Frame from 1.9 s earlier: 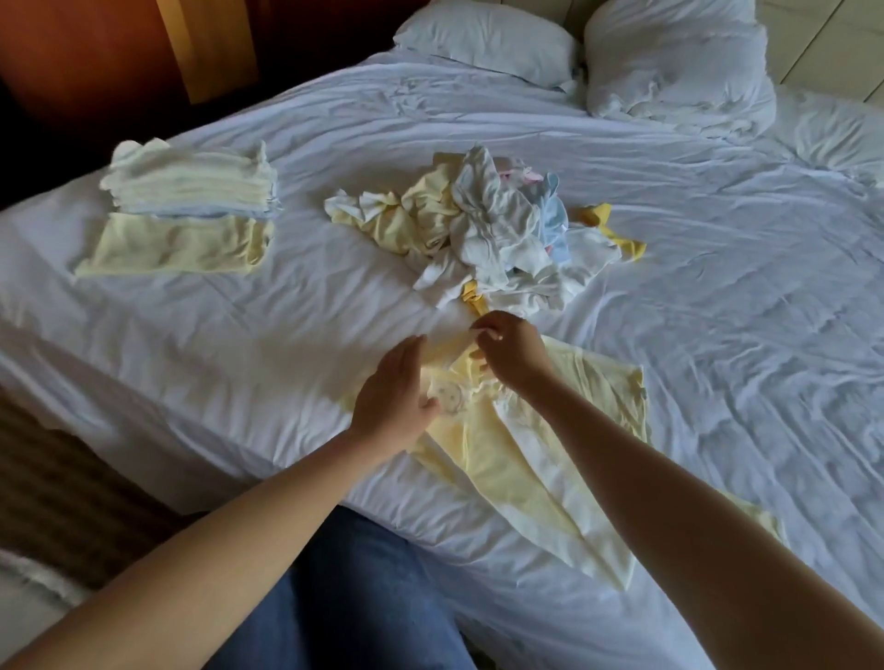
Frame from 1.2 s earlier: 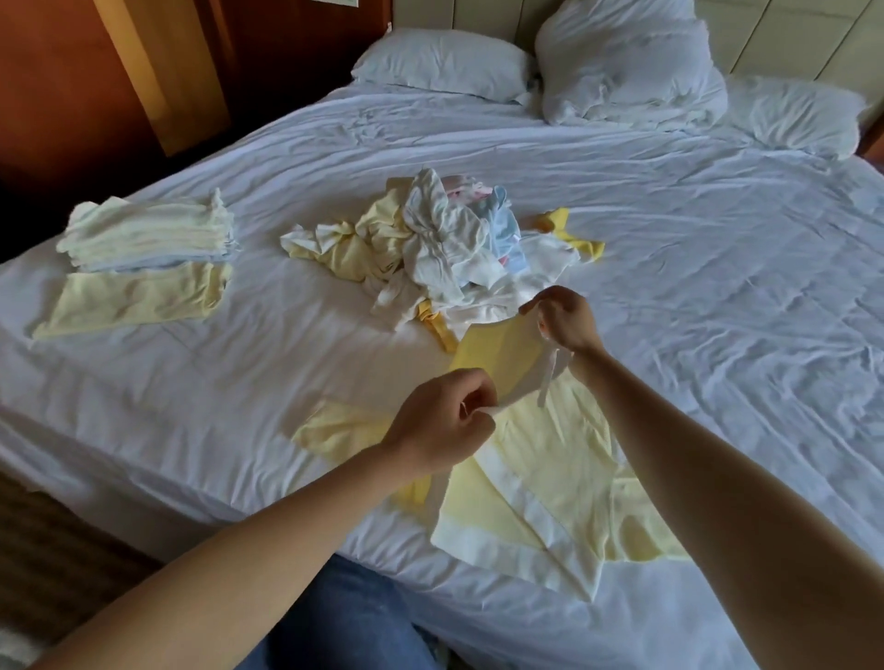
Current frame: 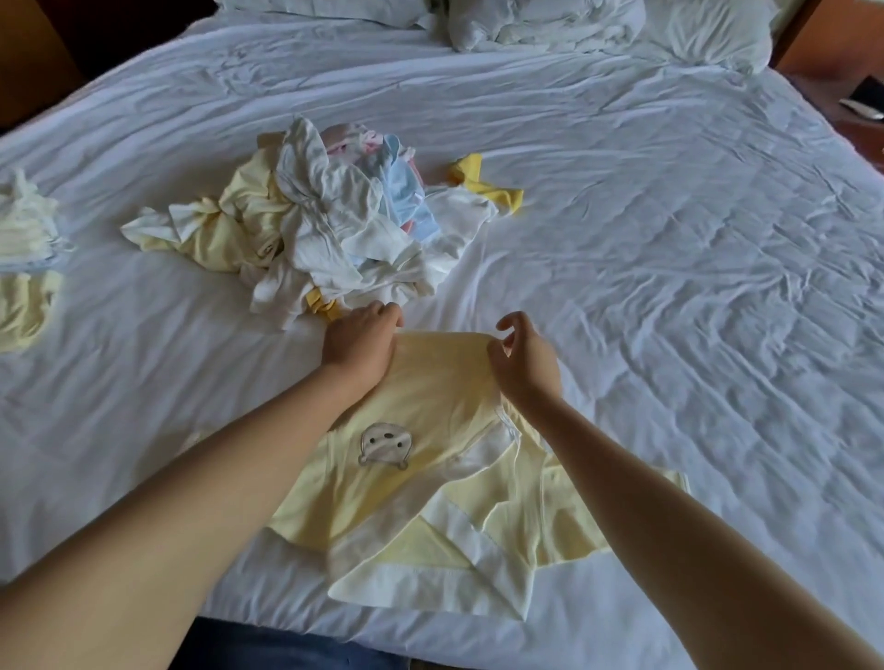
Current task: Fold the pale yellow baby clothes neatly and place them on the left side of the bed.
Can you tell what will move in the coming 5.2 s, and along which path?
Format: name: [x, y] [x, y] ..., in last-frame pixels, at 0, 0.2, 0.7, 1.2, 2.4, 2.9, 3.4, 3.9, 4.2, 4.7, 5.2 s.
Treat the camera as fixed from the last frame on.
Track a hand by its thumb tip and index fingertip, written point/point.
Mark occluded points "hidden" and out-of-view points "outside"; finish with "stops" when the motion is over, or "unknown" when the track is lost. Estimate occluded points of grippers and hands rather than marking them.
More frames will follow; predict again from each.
pale yellow baby top with bear: [435, 463] [435, 465] [444, 461] [441, 470] [439, 478] [430, 468] [423, 471] [402, 499] [385, 535] [448, 528] [453, 531]
left hand: [385, 327]/[394, 319] [396, 340]/[398, 316] [440, 528]/[415, 482] [406, 530]/[404, 519] [361, 478]/[371, 433] [241, 447]/[237, 423] [194, 431]/[172, 433] [213, 421]/[190, 405] [310, 421]/[280, 393] [462, 468]/[447, 439] [457, 504]/[451, 492]
right hand: [498, 341]/[500, 327] [494, 351]/[498, 334] [476, 479]/[465, 451] [497, 468]/[482, 467] [367, 386]/[362, 344] [344, 438]/[356, 388] [296, 524]/[341, 427] [305, 523]/[327, 433] [382, 524]/[403, 431] [491, 522]/[509, 444] [499, 473]/[494, 430]

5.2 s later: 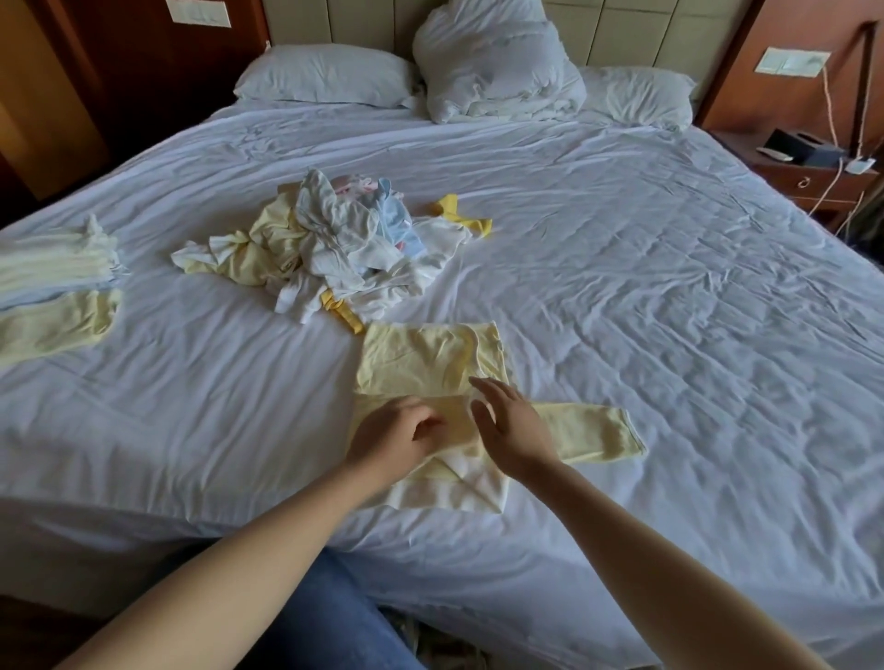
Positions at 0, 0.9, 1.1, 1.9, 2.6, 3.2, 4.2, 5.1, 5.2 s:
pale yellow baby top with bear: [439, 417] [444, 408] [444, 408] [453, 407] [429, 415] [431, 414] [427, 419] [423, 383] [423, 384]
left hand: [445, 428]/[441, 424] [458, 438]/[451, 392] [531, 453]/[530, 405] [551, 453]/[545, 418] [413, 394]/[400, 388] [403, 445]/[421, 411] [351, 468]/[369, 447] [353, 327]/[351, 344] [359, 330]/[354, 344]
right hand: [475, 400]/[471, 375] [509, 421]/[506, 389] [575, 422]/[568, 396] [582, 386]/[588, 387] [453, 365]/[440, 378] [461, 445]/[462, 400] [496, 497]/[487, 484] [494, 339]/[495, 345] [491, 341]/[491, 348]

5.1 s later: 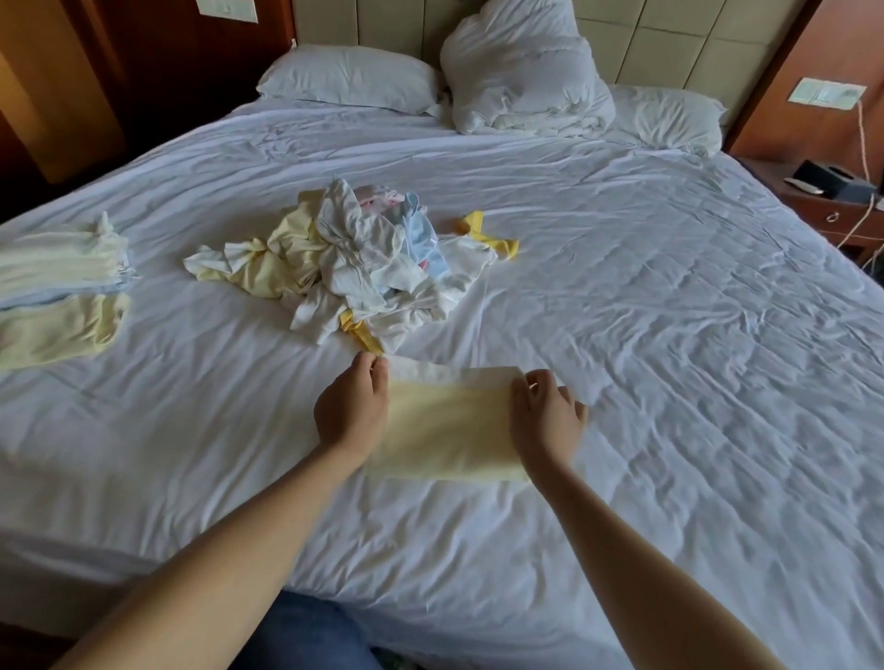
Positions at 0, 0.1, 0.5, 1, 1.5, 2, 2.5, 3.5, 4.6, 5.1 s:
pale yellow baby top with bear: [447, 423] [446, 422] [443, 428] [448, 428] [448, 428] [447, 429] [434, 417] outside [3, 337] [6, 335]
left hand: [377, 358]/[373, 376] [381, 360]/[375, 373] [383, 388]/[378, 373] [445, 429]/[431, 383] [443, 429]/[425, 385] [398, 423]/[385, 391] [362, 416]/[372, 386] outside outside outside
right hand: [526, 380]/[525, 385] [521, 380]/[520, 386] [507, 388]/[508, 381] [460, 428]/[471, 389] [465, 426]/[475, 387] [502, 424]/[500, 403] [498, 415]/[488, 375] [84, 301]/[71, 262] [15, 330]/[22, 304] [33, 345]/[41, 317]

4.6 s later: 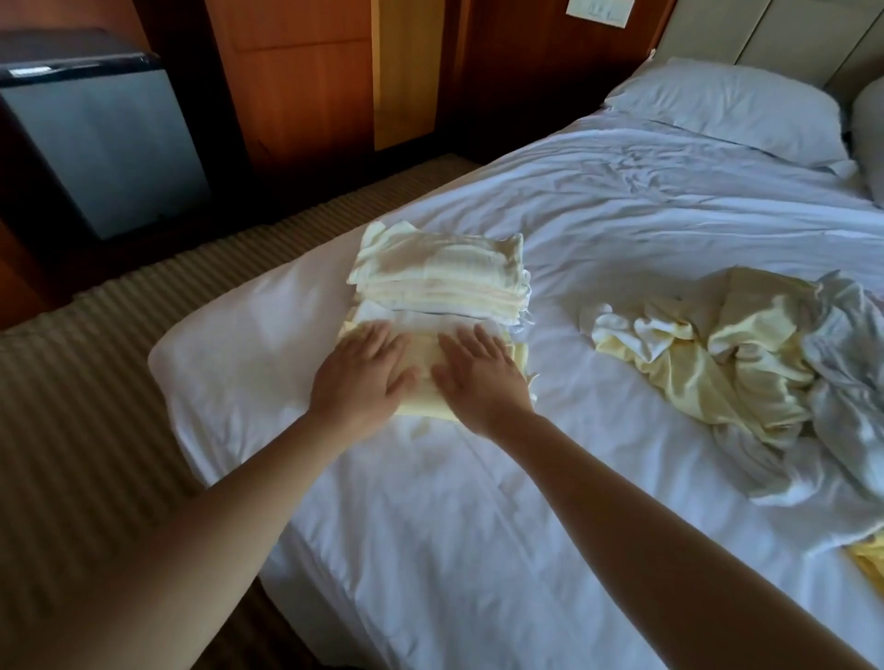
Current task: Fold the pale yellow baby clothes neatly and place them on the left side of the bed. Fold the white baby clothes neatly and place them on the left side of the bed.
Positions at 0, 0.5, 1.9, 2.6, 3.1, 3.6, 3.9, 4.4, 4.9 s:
white baby top: [845, 380] [845, 380] [845, 380] [883, 397] outside outside outside outside outside
left hand: [417, 369]/[405, 334] [411, 378]/[398, 344] outside [853, 466]/[871, 426] outside unknown
right hand: [438, 365]/[442, 329] [453, 392]/[456, 353] outside outside outside unknown

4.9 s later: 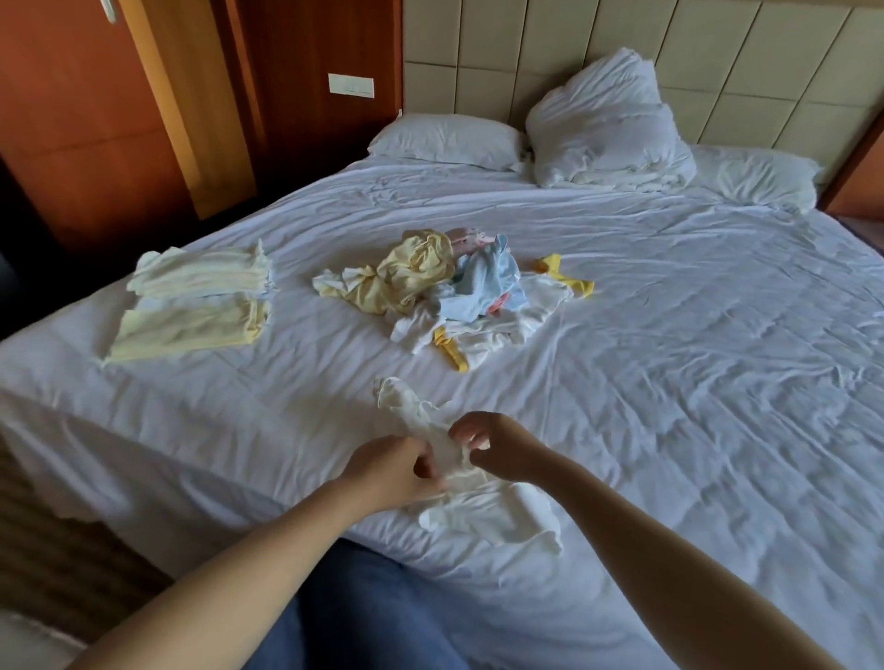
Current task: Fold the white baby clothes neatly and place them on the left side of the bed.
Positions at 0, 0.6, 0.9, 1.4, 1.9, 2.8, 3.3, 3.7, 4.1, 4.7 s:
white baby top: [470, 483] [461, 465] [474, 441] [477, 393] [493, 320] [440, 456] [441, 449] [450, 417] [419, 364] [429, 407]
left hand: [453, 480]/[426, 478] [418, 432]/[421, 381] [442, 385]/[433, 392] [427, 317]/[408, 333] [450, 219]/[438, 208] [414, 374]/[409, 382] [419, 374]/[404, 375] [423, 323]/[421, 344] [402, 223]/[400, 246] [387, 305]/[377, 328]
right hand: [477, 455]/[452, 442] [456, 401]/[455, 403] [471, 354]/[471, 354] [499, 317]/[494, 306] [521, 178]/[526, 168] [427, 395]/[428, 392] [425, 384]/[425, 396] [451, 335]/[449, 343] [487, 308]/[482, 311] [497, 378]/[497, 380]

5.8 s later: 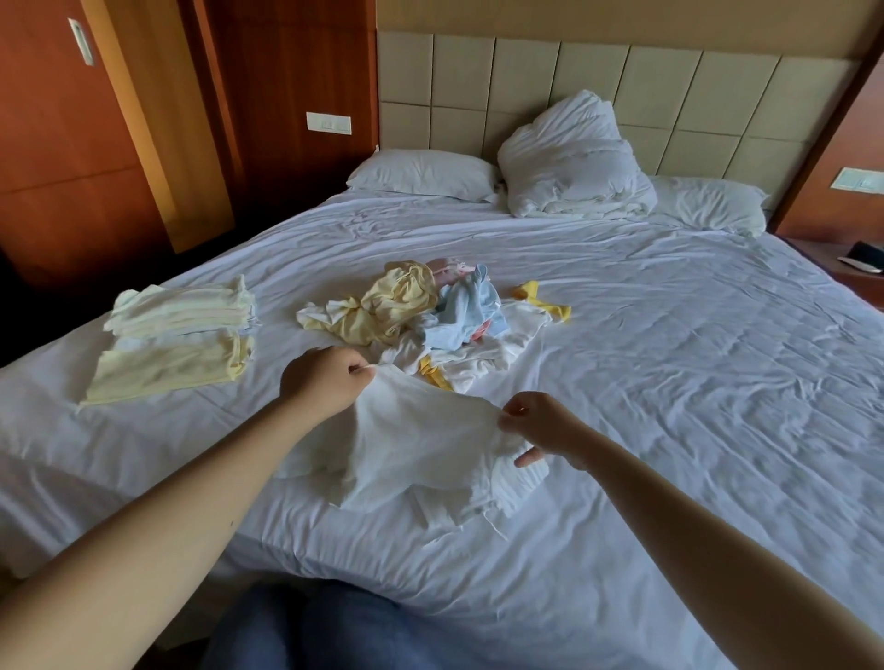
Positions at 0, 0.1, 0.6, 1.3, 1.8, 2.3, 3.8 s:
white baby top: [421, 449] [423, 442] [531, 381] [558, 394] [549, 462] [558, 477] [559, 475]
left hand: [366, 365]/[346, 384] [369, 362]/[354, 380] [481, 286]/[471, 307] [497, 411]/[487, 413] [465, 494]/[458, 501] [509, 491]/[473, 497] [572, 440]/[551, 451]
right hand: [503, 421]/[501, 426] [509, 410]/[505, 413] [639, 326]/[639, 328] [643, 436]/[637, 434] [625, 541]/[617, 539] [628, 560]/[621, 565] [597, 379]/[592, 377]

